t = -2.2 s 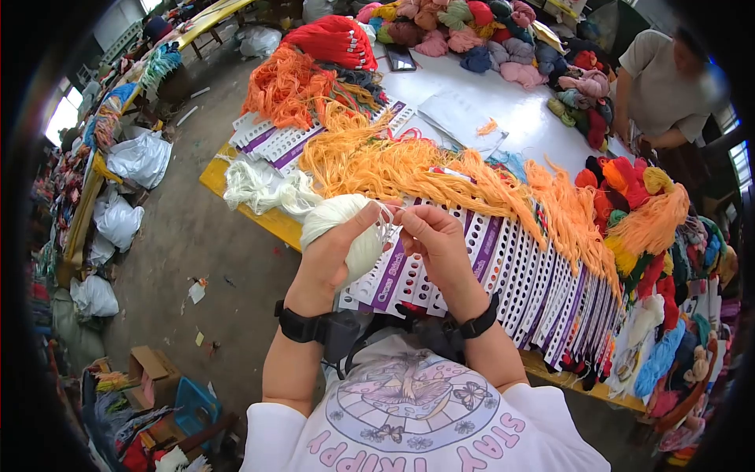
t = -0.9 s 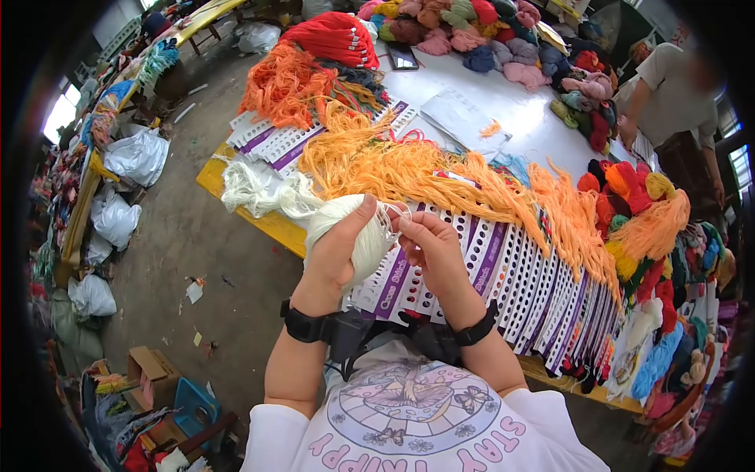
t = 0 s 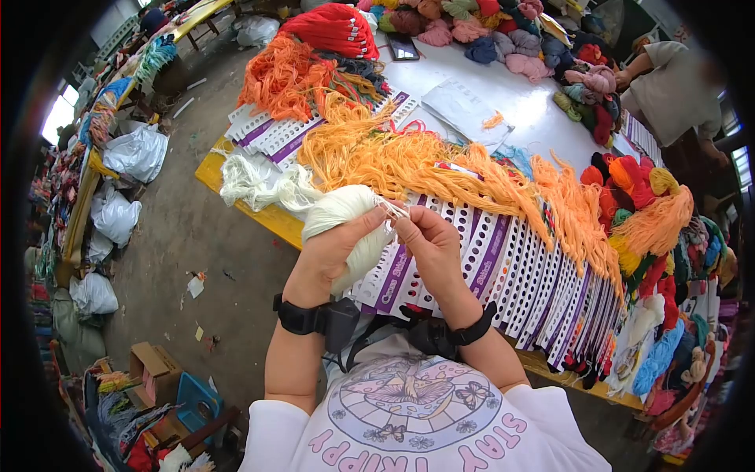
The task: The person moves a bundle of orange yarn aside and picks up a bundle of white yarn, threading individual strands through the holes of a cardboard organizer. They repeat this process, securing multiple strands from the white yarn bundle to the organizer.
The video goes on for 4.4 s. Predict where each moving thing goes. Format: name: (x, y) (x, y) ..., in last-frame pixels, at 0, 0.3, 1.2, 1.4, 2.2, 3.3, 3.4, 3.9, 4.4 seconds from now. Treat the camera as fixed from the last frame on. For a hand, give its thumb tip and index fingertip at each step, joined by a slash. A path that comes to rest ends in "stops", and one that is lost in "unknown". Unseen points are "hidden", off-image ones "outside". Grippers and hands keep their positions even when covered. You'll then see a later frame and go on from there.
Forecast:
white yarn bundle: (342, 224) (348, 222) (343, 226) (344, 225) (349, 219) (260, 249) (254, 252) (319, 210) (320, 216)
white and purple thread organizer card: (392, 271) (392, 271) (392, 271) (392, 271) (392, 271) (392, 271) (392, 271) (392, 271) (387, 256)
left hand: (380, 207)/(389, 201) (382, 205)/(392, 200) (367, 192)/(389, 196) (379, 202)/(391, 198) (373, 214)/(387, 201) unknown

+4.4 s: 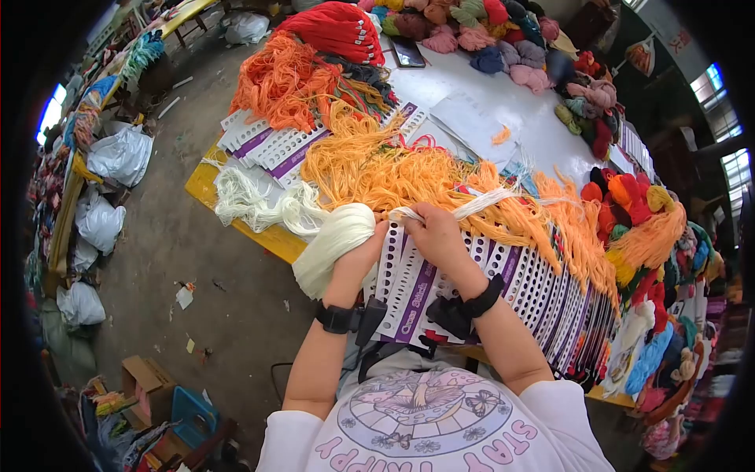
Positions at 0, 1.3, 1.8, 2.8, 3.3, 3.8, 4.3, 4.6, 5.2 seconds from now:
white yarn bundle: (333, 242) (325, 242) (326, 240) (297, 225) (323, 235) (271, 254) (321, 261) (331, 245) (336, 239)
length of white yarn strands: (474, 205) (478, 206) (479, 205) (358, 223) (337, 196) (350, 232) (350, 232) (350, 232) (333, 201)
left hand: (387, 225)/(384, 226) (365, 226)/(365, 226) (363, 219)/(371, 221) (331, 217)/(322, 207) (372, 226)/(365, 221) (265, 220)/(276, 215) (347, 224)/(356, 212) (385, 227)/(384, 230) (381, 222)/(379, 231)
right hand: (405, 219)/(408, 216) (407, 224)/(405, 221) (406, 226)/(404, 222) (399, 218)/(402, 217) (396, 224)/(394, 219) (402, 214)/(403, 194) (425, 251)/(422, 236) (425, 243)/(427, 231) (395, 252)/(408, 226)

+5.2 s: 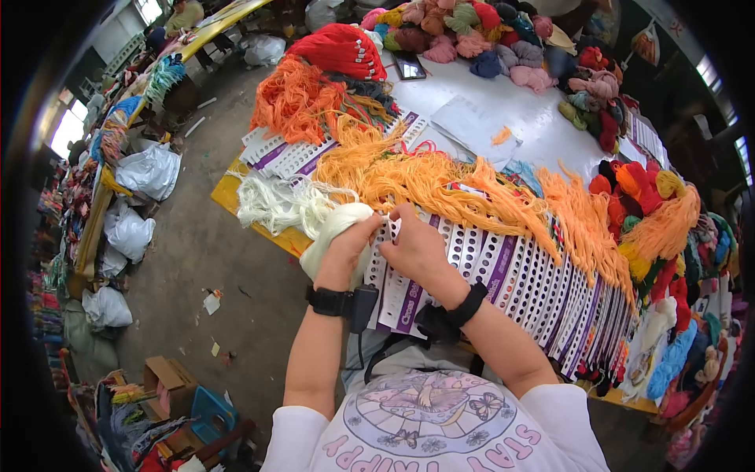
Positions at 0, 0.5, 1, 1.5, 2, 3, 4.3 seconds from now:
white yarn bundle: (337, 234) (344, 234) (333, 244) (230, 321) (220, 386) (340, 291) (348, 292)
length of white yarn strands: (330, 198) (334, 201) (359, 213) (274, 265) (325, 229) stops
left hand: (379, 218)/(377, 226) (389, 216)/(392, 214) (335, 215)/(343, 216) (147, 328)/(146, 327) (219, 344)/(233, 311) (372, 258)/(388, 251) (361, 251)/(389, 250)
right hand: (388, 243)/(400, 219) (400, 239)/(409, 221) (408, 235)/(416, 218) (394, 240)/(405, 221) (451, 188)/(461, 166) (397, 274)/(389, 274) (405, 265)/(394, 269)

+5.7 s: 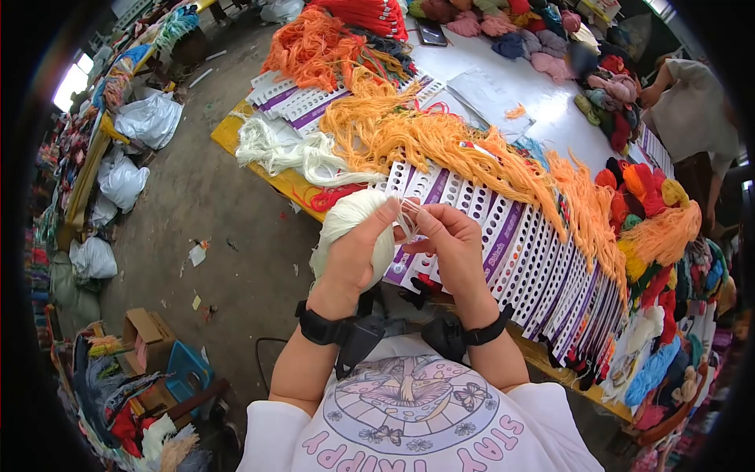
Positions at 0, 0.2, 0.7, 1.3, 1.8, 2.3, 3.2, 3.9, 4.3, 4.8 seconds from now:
white yarn bundle: (352, 230) (352, 228) (358, 228) (381, 236) (381, 236) (378, 236) (361, 233) (361, 232) (363, 230) (366, 227)
right hand: (423, 212)/(409, 208) (425, 210)/(411, 205) (415, 220)/(410, 219) (663, 333)/(639, 327) (645, 317)/(627, 313) (649, 290)/(628, 291) (437, 223)/(431, 217) (428, 225)/(422, 225) (424, 229)/(421, 229) (448, 215)/(431, 213)

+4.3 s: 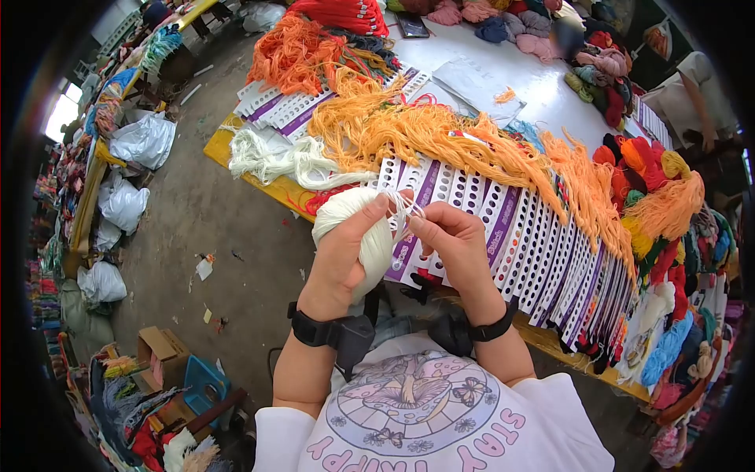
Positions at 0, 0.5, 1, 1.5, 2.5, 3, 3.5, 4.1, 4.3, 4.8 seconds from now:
left hand: (387, 198)/(400, 189) (390, 201)/(403, 196) (388, 201)/(395, 194) (386, 202)/(397, 193) (368, 185)/(401, 189) (380, 191)/(408, 193) (370, 191)/(403, 193) (378, 193)/(413, 196) (382, 194)/(408, 193) (384, 196)/(403, 193)
right hand: (414, 223)/(411, 224) (436, 207)/(419, 207) (415, 213)/(409, 215) (412, 211)/(407, 211) (407, 214)/(403, 215) (418, 208)/(407, 209) (428, 204)/(414, 207) (404, 217)/(399, 216) (416, 210)/(405, 209) (412, 214)/(405, 214)

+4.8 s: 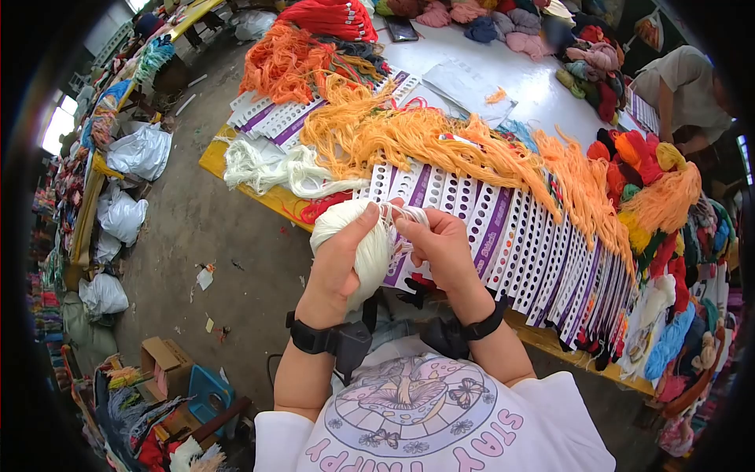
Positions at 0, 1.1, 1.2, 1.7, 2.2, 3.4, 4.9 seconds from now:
white yarn bundle: (349, 240) (348, 242) (346, 239) (262, 270) (221, 251) (327, 191) (311, 189)
length of white yarn strands: hidden hidden hidden (435, 209) (606, 119) (446, 137) (438, 137)
left hand: (373, 204)/(392, 200) (371, 214)/(386, 206) (374, 217)/(385, 205) (183, 257)/(192, 232) (234, 209)/(242, 216) (379, 174)/(381, 181) (345, 167)/(350, 174)
right hand: (402, 220)/(395, 220) (392, 225)/(388, 225) (393, 222)/(390, 225) (565, 159)/(546, 155) (550, 105)/(540, 100) (392, 162)/(398, 163) (396, 161)/(394, 163)

